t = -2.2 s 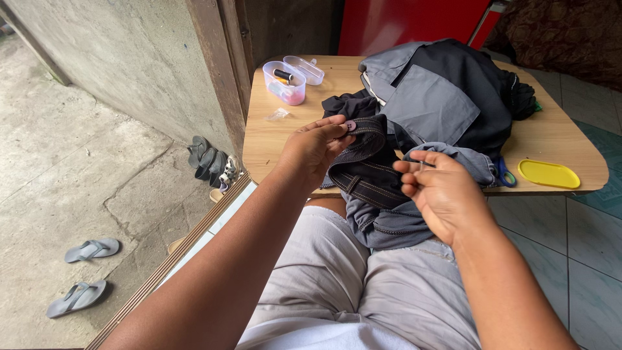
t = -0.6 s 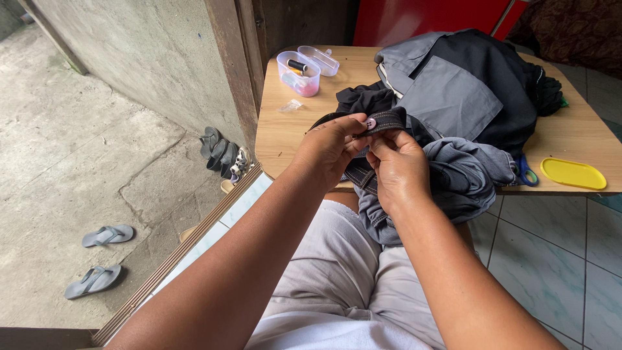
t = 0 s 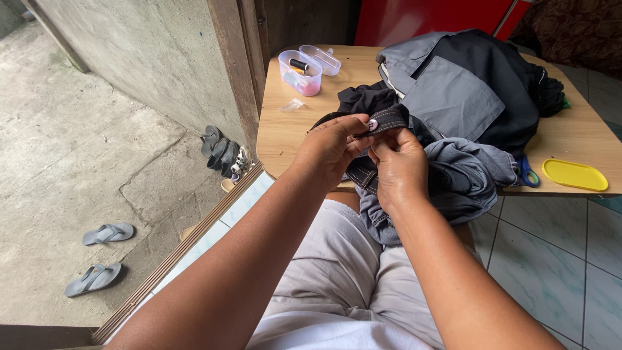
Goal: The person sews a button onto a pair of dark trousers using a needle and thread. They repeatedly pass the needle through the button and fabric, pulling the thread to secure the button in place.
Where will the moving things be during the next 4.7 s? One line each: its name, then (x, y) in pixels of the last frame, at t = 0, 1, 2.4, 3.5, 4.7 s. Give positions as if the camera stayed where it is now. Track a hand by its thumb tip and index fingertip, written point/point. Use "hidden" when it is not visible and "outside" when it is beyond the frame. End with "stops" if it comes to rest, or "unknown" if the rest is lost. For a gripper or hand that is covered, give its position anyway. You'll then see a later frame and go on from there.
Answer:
right hand: (371, 135)/(374, 128) (369, 139)/(372, 132) (373, 135)/(375, 129) (382, 134)/(377, 130) (381, 126)/(388, 119)

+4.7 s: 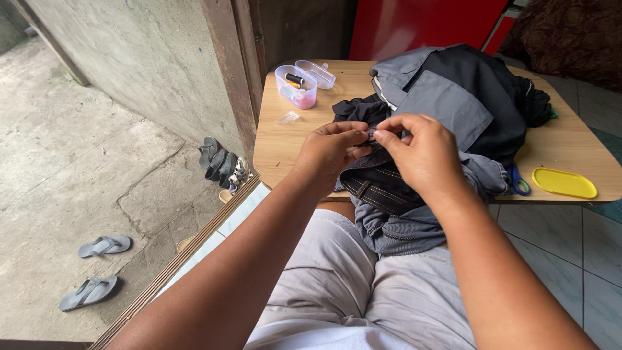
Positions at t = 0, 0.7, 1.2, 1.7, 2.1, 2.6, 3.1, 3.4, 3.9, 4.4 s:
sewing needle with thread: (374, 132) (461, 109) (487, 133) (511, 155) (488, 142) (457, 124) (388, 129) (375, 134) (372, 134) (368, 137)
right hand: (378, 134)/(384, 127) (465, 109)/(471, 106) (383, 138)/(387, 132) (503, 151)/(511, 157) (376, 132)/(385, 134) (455, 123)/(463, 128) (397, 131)/(390, 128) (381, 128)/(385, 128) (377, 128)/(382, 128) (373, 133)/(375, 132)

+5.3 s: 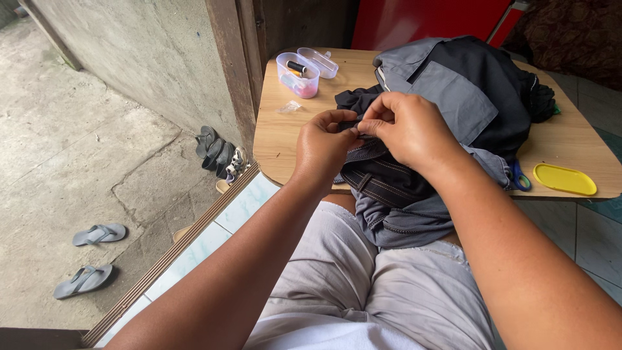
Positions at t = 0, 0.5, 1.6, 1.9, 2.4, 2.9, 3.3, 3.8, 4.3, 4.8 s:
dark trousers: (380, 165) (381, 151) (381, 159) stops
small pink button: (359, 129) (359, 116) (347, 101) (351, 104) (351, 100) (356, 104) (357, 106) (365, 111) (367, 110) (370, 113)
sewing needle with thread: (360, 126) hidden (505, 141) (513, 156) (526, 181) (519, 183) (514, 184) (508, 186) (506, 189) (445, 165)
left hand: (357, 127)/(354, 115) (352, 120)/(350, 108) (340, 107)/(338, 96) (344, 110)/(341, 99) (342, 107)/(341, 96) (347, 110)/(347, 99) (348, 110)/(346, 100) (356, 115)/(354, 104) (358, 114)/(356, 101) (362, 116)/(361, 106)
right hand: (364, 128)/(370, 123) (359, 159)/(354, 161) (513, 143)/(503, 145) (515, 115)/(511, 121) (514, 181)/(529, 185) (366, 136)/(375, 133) (458, 168)/(455, 184) (503, 191)/(494, 204) (501, 192)/(494, 204) (452, 161)/(443, 161)

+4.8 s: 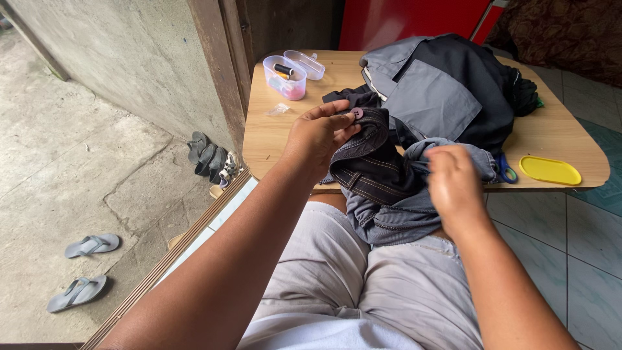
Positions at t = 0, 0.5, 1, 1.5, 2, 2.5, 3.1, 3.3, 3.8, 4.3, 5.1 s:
sewing needle with thread: (433, 161) (358, 134) (360, 133) (362, 135) (359, 136) (359, 138) (359, 140) (359, 141) (358, 131) (356, 121) (468, 115)
left hand: (349, 115)/(347, 106) (349, 119)/(348, 109) (350, 123)/(349, 112) (350, 123)/(350, 113) (350, 121)/(350, 113) (352, 125)/(355, 116) (349, 124)/(353, 116) (350, 126)/(355, 116) (350, 127)/(354, 119) (353, 124)/(356, 117) (346, 125)/(348, 119)
right hand: (439, 156)/(431, 157) (360, 136)/(352, 139) (362, 130)/(356, 132) (360, 131)/(355, 130) (361, 131)/(356, 130) (360, 136)/(356, 130) (359, 137)/(358, 129) (359, 137)/(361, 128) (363, 137)/(361, 127) (359, 120)/(365, 115) (468, 107)/(474, 115)

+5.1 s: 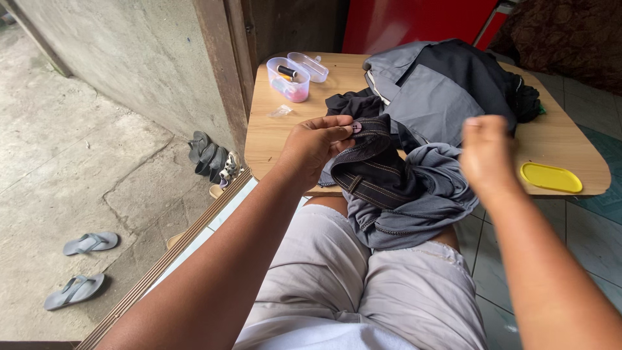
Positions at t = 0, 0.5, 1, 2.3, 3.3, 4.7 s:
sewing needle with thread: (470, 121) (418, 128) hidden (366, 127) (355, 129) hidden
left hand: (348, 129)/(350, 123) (346, 129)/(348, 124) (351, 129)/(353, 123) (341, 134)/(345, 134) (341, 135)/(334, 130) (344, 134)/(331, 120)
right hand: (470, 113)/(476, 120) (419, 132)/(426, 132) (378, 137)/(386, 131) (372, 123)/(368, 125) (361, 126)/(359, 127) (356, 140)/(350, 141)

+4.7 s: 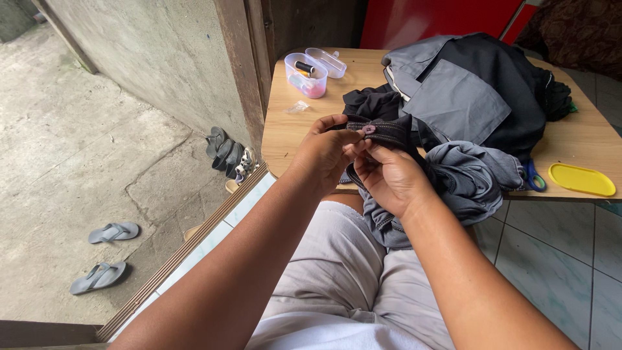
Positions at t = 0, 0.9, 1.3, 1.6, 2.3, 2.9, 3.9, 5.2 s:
small pink button: (369, 129) (357, 114) (358, 114) (353, 110) (355, 110) (354, 109) (365, 125) (367, 128)
sewing needle with thread: hidden (518, 150) (517, 140) hidden hidden hidden (473, 171) (462, 182)
left hand: (357, 133)/(344, 118) (343, 121)/(333, 106) (345, 121)/(335, 108) (341, 118)/(331, 105) (343, 117)/(333, 105) (343, 115)/(337, 100) (359, 129)/(358, 115) (364, 126)/(366, 120)
right hand: (369, 139)/(362, 139) (525, 156)/(517, 157) (507, 130)/(512, 124) (445, 189)/(451, 198) (410, 160)/(415, 146) (421, 156)/(421, 177) (469, 169)/(466, 191) (456, 181)/(454, 197)

